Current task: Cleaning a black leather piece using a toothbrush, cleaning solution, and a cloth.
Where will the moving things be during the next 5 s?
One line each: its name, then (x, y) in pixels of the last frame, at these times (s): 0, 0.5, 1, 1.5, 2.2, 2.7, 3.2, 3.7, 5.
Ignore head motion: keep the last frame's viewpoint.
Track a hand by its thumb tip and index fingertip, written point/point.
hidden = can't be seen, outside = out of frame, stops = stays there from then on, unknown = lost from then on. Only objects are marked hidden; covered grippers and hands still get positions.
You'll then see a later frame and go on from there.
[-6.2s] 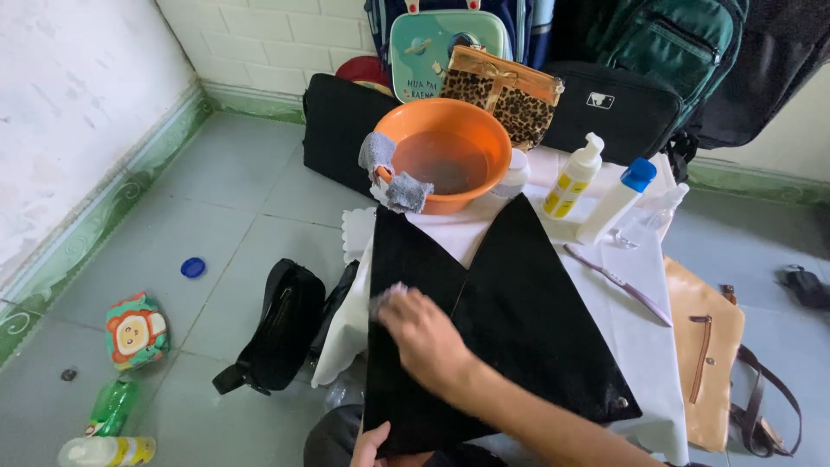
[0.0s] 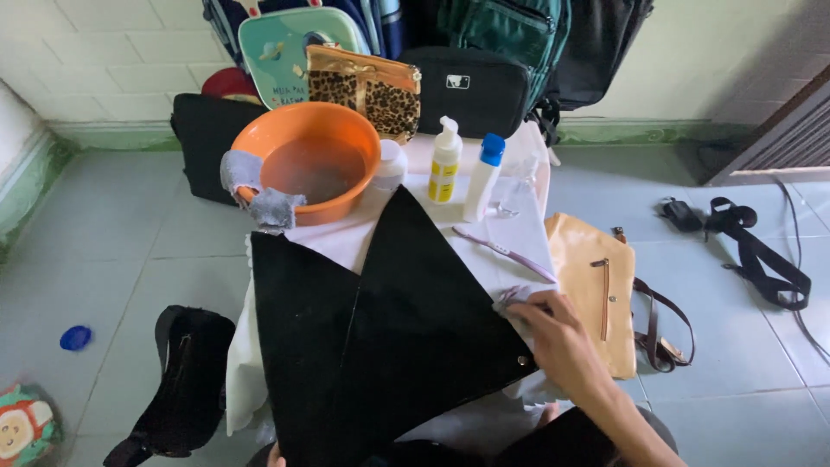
small grey wiping cloth: (514, 301) (527, 288) (532, 289) (530, 289) (537, 302) stops
black leather piece: hidden (378, 330) (381, 330) (385, 323) (393, 322) stops
right hand: (526, 326)/(507, 313) (529, 315)/(521, 297) (533, 315)/(524, 298) (535, 312)/(523, 296) (583, 326)/(588, 301) (616, 350)/(616, 341) (598, 347)/(596, 332) (598, 342)/(594, 329) (491, 202)/(504, 191)

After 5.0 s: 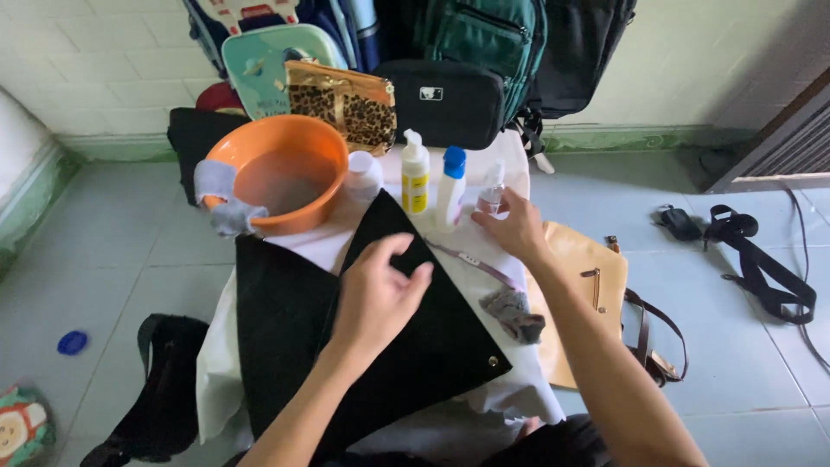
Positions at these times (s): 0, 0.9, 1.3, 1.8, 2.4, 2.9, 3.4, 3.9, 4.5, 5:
small grey wiping cloth: (512, 314) (512, 314) (512, 314) (512, 314) (500, 313) (500, 298) (479, 240) stops
white bottle with blue cap: (450, 188) (450, 188) (450, 188) (450, 188) (450, 188) (450, 188) (450, 188) (450, 188) (450, 188) (460, 171)
black leather piece: (370, 350) (370, 350) (370, 350) (370, 350) (355, 334) (369, 335) (376, 334) (355, 330) stops
left hand: (422, 269)/(405, 241) (459, 219)/(434, 194) (426, 202)/(406, 178) (418, 217)/(385, 185) (269, 408)/(270, 399) (295, 412)/(290, 391) (278, 409)/(276, 397) (221, 348)/(209, 340) (246, 339)/(231, 329) (247, 336)/(235, 326)
right hand: (474, 214)/(489, 202) (500, 227)/(542, 197) (553, 285)/(562, 268) (553, 286)/(558, 272) (513, 338)/(514, 327) (517, 302)/(518, 293) (496, 263)/(506, 244) (511, 234)/(524, 209) (506, 187)/(532, 142) (460, 187)/(484, 133)

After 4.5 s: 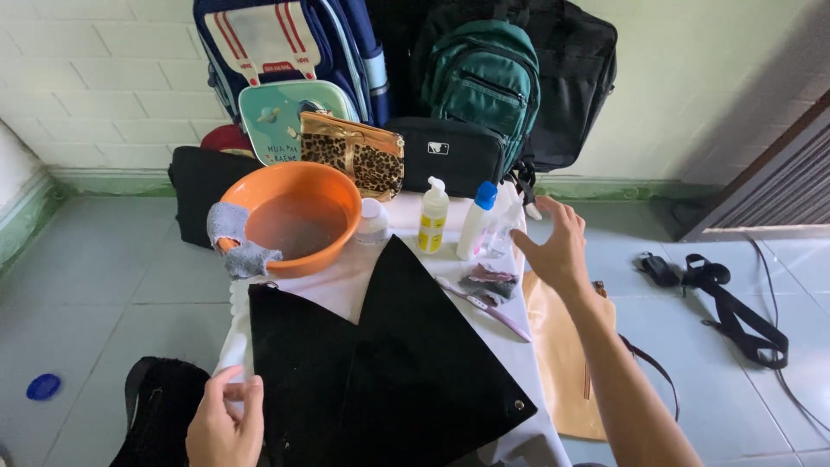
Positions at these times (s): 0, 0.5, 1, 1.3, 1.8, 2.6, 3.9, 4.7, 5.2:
white bottle with blue cap: (476, 221) (478, 222) (476, 264) (441, 364) (402, 402) (335, 360) (346, 311) (340, 315) (335, 317)
purple toothbrush: (482, 306) (482, 306) (482, 306) hidden hidden (480, 312) (444, 345) (429, 355) (426, 355)
left hand: (257, 386)/(240, 375) (260, 383)/(247, 371) (348, 380)/(320, 342) (441, 401)/(436, 364) (393, 436)/(398, 401) (341, 396)/(331, 360) (331, 333)/(338, 302) (325, 335)/(334, 302) (321, 336)/(326, 297)
right hand: (513, 238)/(536, 198) (469, 236)/(492, 188) (464, 267)/(489, 234) (431, 363)/(447, 310) (457, 321)/(446, 324) (501, 341)/(501, 337) (463, 371)/(456, 356) (446, 383)/(439, 369) (445, 385)/(435, 377)

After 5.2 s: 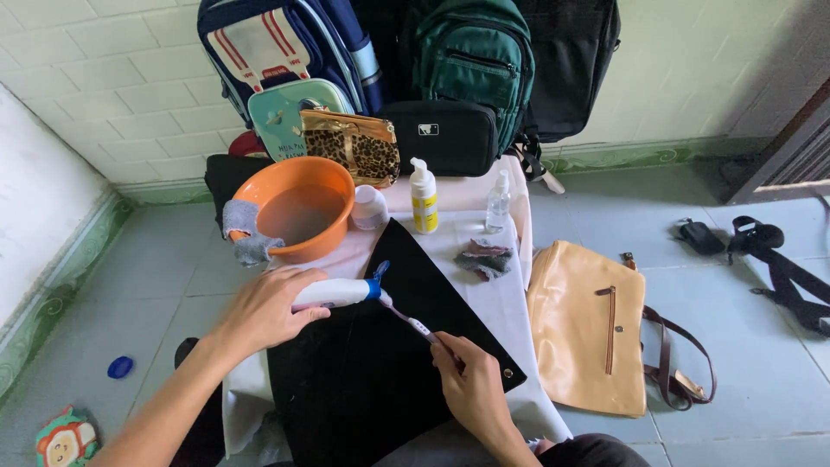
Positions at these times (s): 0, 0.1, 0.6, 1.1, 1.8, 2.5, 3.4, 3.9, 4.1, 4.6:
white bottle with blue cap: (333, 293) (331, 294) (329, 328) (318, 336) (297, 368) (257, 369) (263, 368) (255, 364) (253, 363) (244, 364)
purple toothbrush: (418, 324) (421, 322) (449, 282) (437, 273) (471, 347) (459, 395) (475, 387) (407, 410) (391, 413) (350, 360)
left hand: (321, 310)/(324, 275) (322, 314)/(322, 278) (340, 350)/(325, 328) (326, 360)/(311, 336) (312, 394)/(298, 364) (274, 396)/(255, 366) (279, 393)/(262, 362) (270, 391)/(254, 361) (269, 388)/(252, 357) (261, 385)/(241, 354)
right hand: (435, 351)/(429, 345) (437, 348)/(431, 341) (467, 316)/(461, 302) (458, 298)/(459, 283) (497, 378)/(490, 360) (495, 432)/(483, 412) (503, 426)/(495, 411) (448, 444)/(432, 428) (442, 444)/(406, 420) (394, 381)/(362, 365)

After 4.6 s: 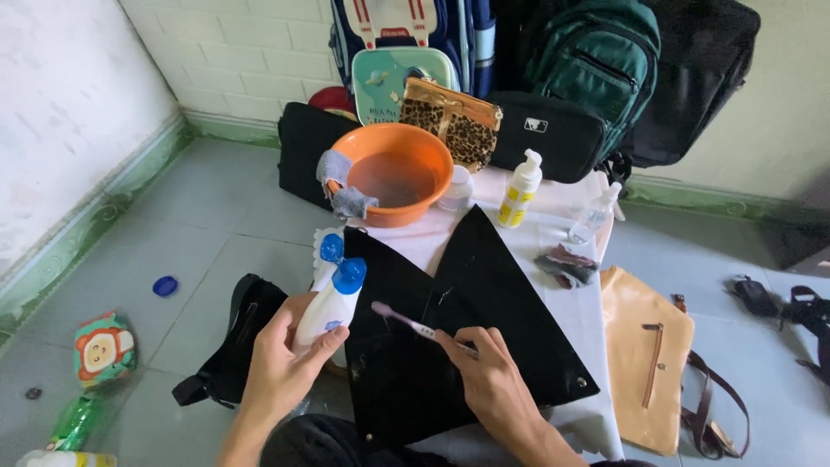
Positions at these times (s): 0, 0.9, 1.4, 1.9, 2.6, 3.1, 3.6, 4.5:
white bottle with blue cap: (329, 309) (321, 308) (315, 310) (320, 313) (350, 308) (350, 307) (345, 308) (339, 311)
purple toothbrush: (423, 330) (405, 271) (406, 293) (416, 298) (425, 336) (422, 340) (415, 342) (411, 344)
left hand: (346, 332)/(325, 299) (337, 337)/(318, 305) (332, 336)/(314, 305) (334, 340)/(318, 313) (344, 329)/(335, 295) (337, 328)/(332, 291) (329, 329)/(328, 293) (323, 331)/(321, 295)
right hand: (463, 359)/(435, 337) (438, 302)/(418, 275) (446, 314)/(421, 291) (446, 329)/(430, 304) (445, 382)/(433, 356) (438, 384)/(430, 358) (431, 387)/(423, 360) (426, 386)/(418, 363)

